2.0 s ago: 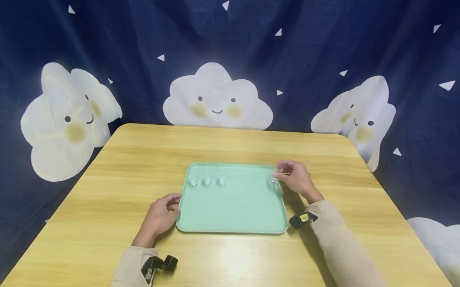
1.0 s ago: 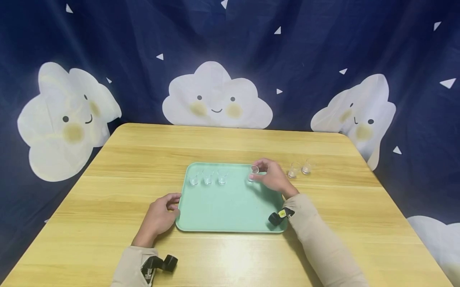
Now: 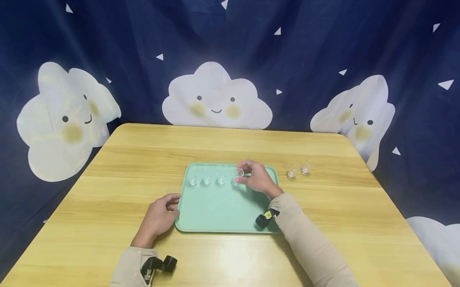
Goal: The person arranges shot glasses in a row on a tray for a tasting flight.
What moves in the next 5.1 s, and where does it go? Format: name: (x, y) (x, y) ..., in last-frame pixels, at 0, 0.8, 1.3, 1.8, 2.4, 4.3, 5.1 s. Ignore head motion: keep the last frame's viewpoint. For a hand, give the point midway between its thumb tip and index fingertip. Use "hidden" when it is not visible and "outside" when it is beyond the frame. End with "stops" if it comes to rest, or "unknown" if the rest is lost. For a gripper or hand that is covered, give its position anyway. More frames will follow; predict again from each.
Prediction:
clear shot glass: (292, 171) (292, 171) (292, 171) (292, 171) (292, 172) (271, 175) (256, 177)
right hand: (235, 174) (237, 174) (268, 161) (299, 156) (293, 167) (270, 169) (253, 174)

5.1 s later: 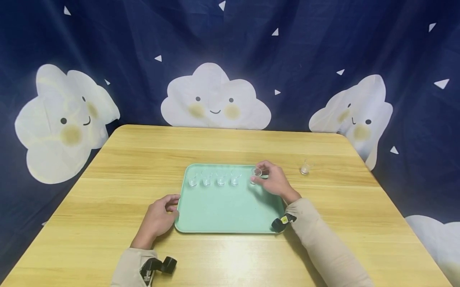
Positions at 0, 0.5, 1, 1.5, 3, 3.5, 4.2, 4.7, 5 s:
clear shot glass: (305, 168) (305, 168) (305, 168) (305, 168) (305, 168) (304, 169) (299, 171) (293, 172) (289, 172)

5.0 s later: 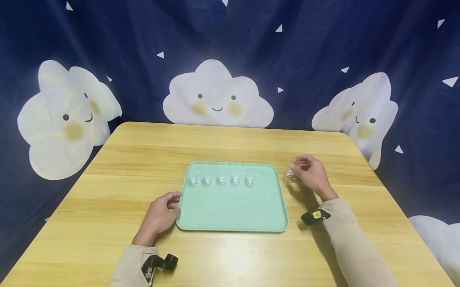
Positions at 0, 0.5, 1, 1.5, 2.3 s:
clear shot glass: (291, 171) (280, 172) (273, 173) (269, 176) (265, 178)
right hand: (292, 162) (281, 165) (273, 168) (268, 170) (264, 174)

